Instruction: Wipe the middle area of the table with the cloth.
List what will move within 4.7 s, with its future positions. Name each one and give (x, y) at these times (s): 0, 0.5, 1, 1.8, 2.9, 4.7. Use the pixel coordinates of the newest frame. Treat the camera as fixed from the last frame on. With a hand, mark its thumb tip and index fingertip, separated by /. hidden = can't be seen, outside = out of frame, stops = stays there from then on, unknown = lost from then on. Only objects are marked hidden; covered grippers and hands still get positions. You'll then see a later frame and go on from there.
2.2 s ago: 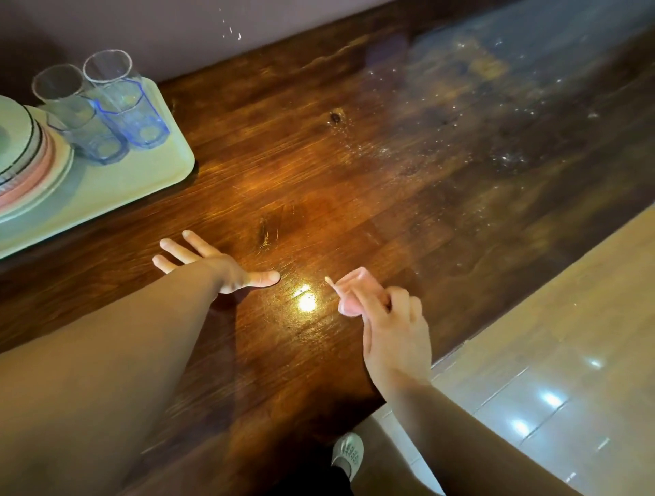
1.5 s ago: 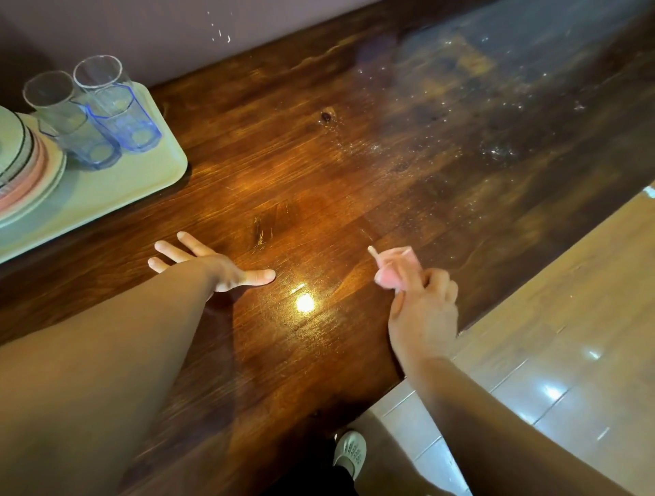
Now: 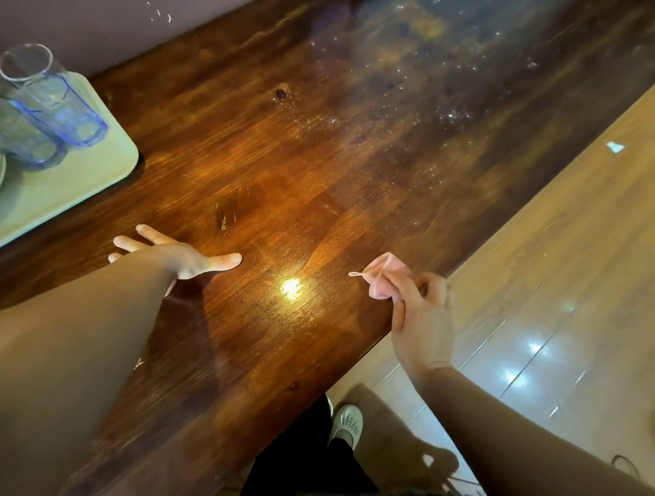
pink cloth: hidden (378, 282) (368, 273) (349, 273) (355, 255) (370, 224)

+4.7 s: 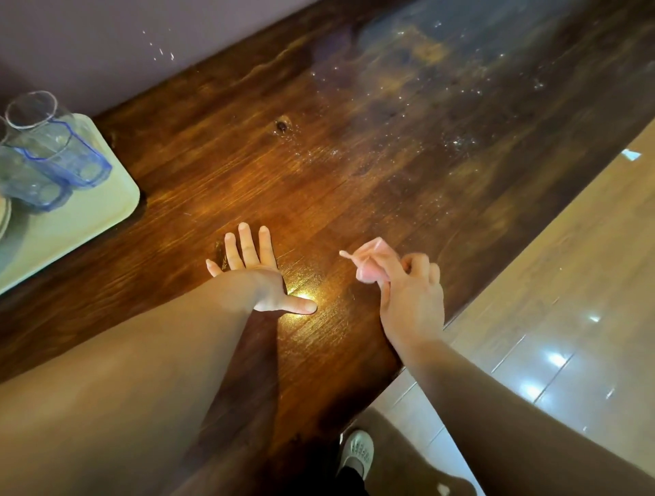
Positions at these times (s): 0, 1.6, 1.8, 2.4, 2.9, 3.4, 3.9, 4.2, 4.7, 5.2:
pink cloth: (375, 261) (411, 265) (398, 304) (420, 313) (416, 350) (456, 331) (466, 316) (462, 265) (421, 276) (400, 262)
left hand: (324, 305)/(258, 228) (318, 305)/(250, 239) (320, 308)/(263, 230) (368, 360)/(345, 259) stops
right hand: (387, 282)/(378, 254) (423, 287)/(418, 260) (414, 322)/(402, 297) (427, 333)/(418, 307) (415, 365)/(419, 341) (450, 343)/(459, 325) (466, 314)/(469, 296) (474, 290)/(465, 258) (438, 301)/(423, 268) (416, 277)/(399, 255)

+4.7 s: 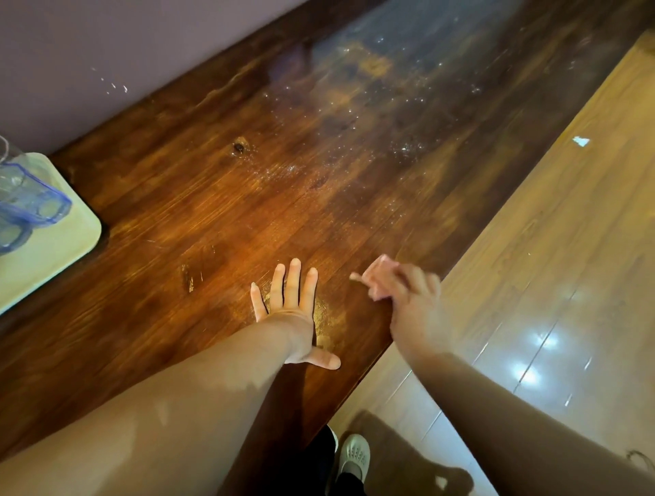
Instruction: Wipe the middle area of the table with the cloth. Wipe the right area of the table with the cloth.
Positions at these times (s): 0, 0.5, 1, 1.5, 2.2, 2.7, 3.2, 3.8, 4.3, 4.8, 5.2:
pink cloth: (381, 277) (361, 266) (323, 245) (299, 237) (283, 218) (307, 225) (287, 241) (246, 202) (242, 216) (245, 163) (225, 151)
left hand: (340, 367)/(307, 270) (340, 365)/(308, 270) (250, 242)/(227, 226) (246, 241)/(224, 229) (245, 242)/(225, 232) (245, 244)/(224, 232) (240, 247)/(225, 231) (238, 245)/(221, 228) (246, 248)/(223, 229) (191, 175)/(164, 168) (189, 178)/(169, 174)
right hand: (399, 299)/(381, 270) (377, 279)/(359, 259) (345, 262)/(315, 244) (316, 256)/(298, 240) (302, 228)/(283, 225) (328, 237)/(310, 231) (306, 245)/(291, 248) (261, 210)/(242, 208) (257, 221)/(239, 221) (260, 167)/(240, 160) (238, 158)/(220, 157)

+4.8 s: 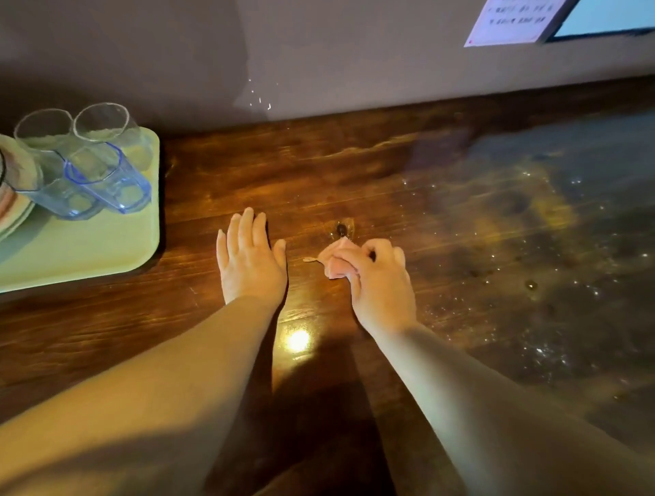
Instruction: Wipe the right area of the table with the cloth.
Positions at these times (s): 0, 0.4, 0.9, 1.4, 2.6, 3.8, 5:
pink cloth: (339, 258) (326, 231) (298, 239) (280, 196) (321, 126) (352, 120) (385, 123)
right hand: (352, 271)/(335, 251) (335, 244)/(316, 234) (310, 254)/(292, 246) (291, 206)/(275, 199) (329, 145)/(312, 122) (366, 146)/(341, 127) (396, 145)/(375, 119)

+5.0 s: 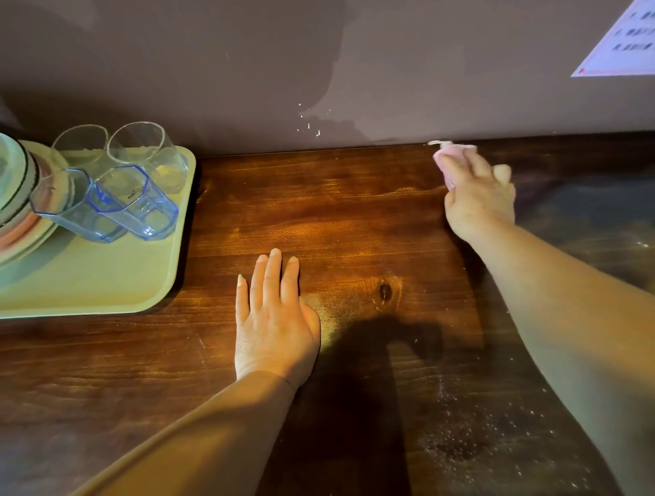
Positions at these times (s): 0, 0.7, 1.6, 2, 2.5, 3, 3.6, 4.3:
pink cloth: (453, 162) (452, 205) (436, 241) (444, 246) (495, 244) (460, 264) (447, 272) (451, 298)
left hand: (300, 297)/(289, 257) (311, 292)/(289, 252) (389, 347)/(292, 257) (395, 343)/(291, 254) (394, 344)/(292, 254) (395, 346)/(293, 253) (395, 347)/(293, 255) (404, 346)/(293, 255)
right hand: (463, 188)/(441, 156) (462, 239)/(444, 194) (444, 284)/(421, 241) (460, 294)/(429, 249) (494, 285)/(488, 234) (453, 306)/(435, 264) (459, 311)/(432, 273) (469, 349)/(439, 305)

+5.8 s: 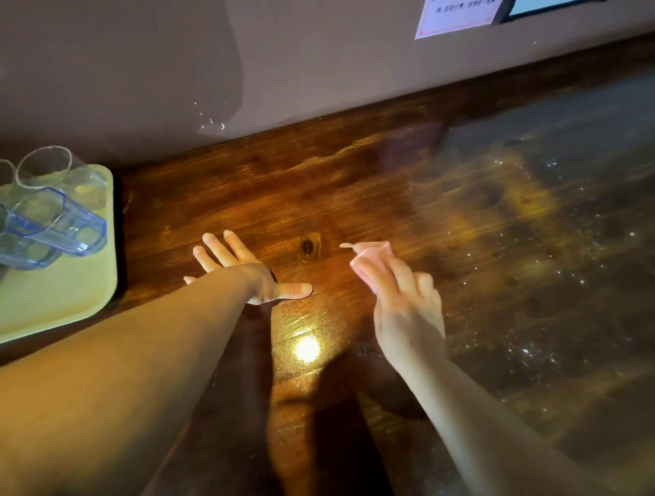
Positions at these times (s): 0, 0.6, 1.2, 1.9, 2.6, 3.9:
pink cloth: (370, 260) (359, 283) (381, 287) (402, 315) (404, 345) (383, 341)
left hand: (321, 280)/(224, 236) (322, 280)/(225, 238) (321, 290)/(225, 237) (384, 400)/(293, 307) (388, 401)/(293, 307) (393, 404)/(294, 309)
right hand: (388, 300)/(359, 263) (367, 328)/(343, 287) (402, 329)/(370, 289) (423, 350)/(394, 316) (413, 398)/(404, 345) (400, 375)/(379, 339)

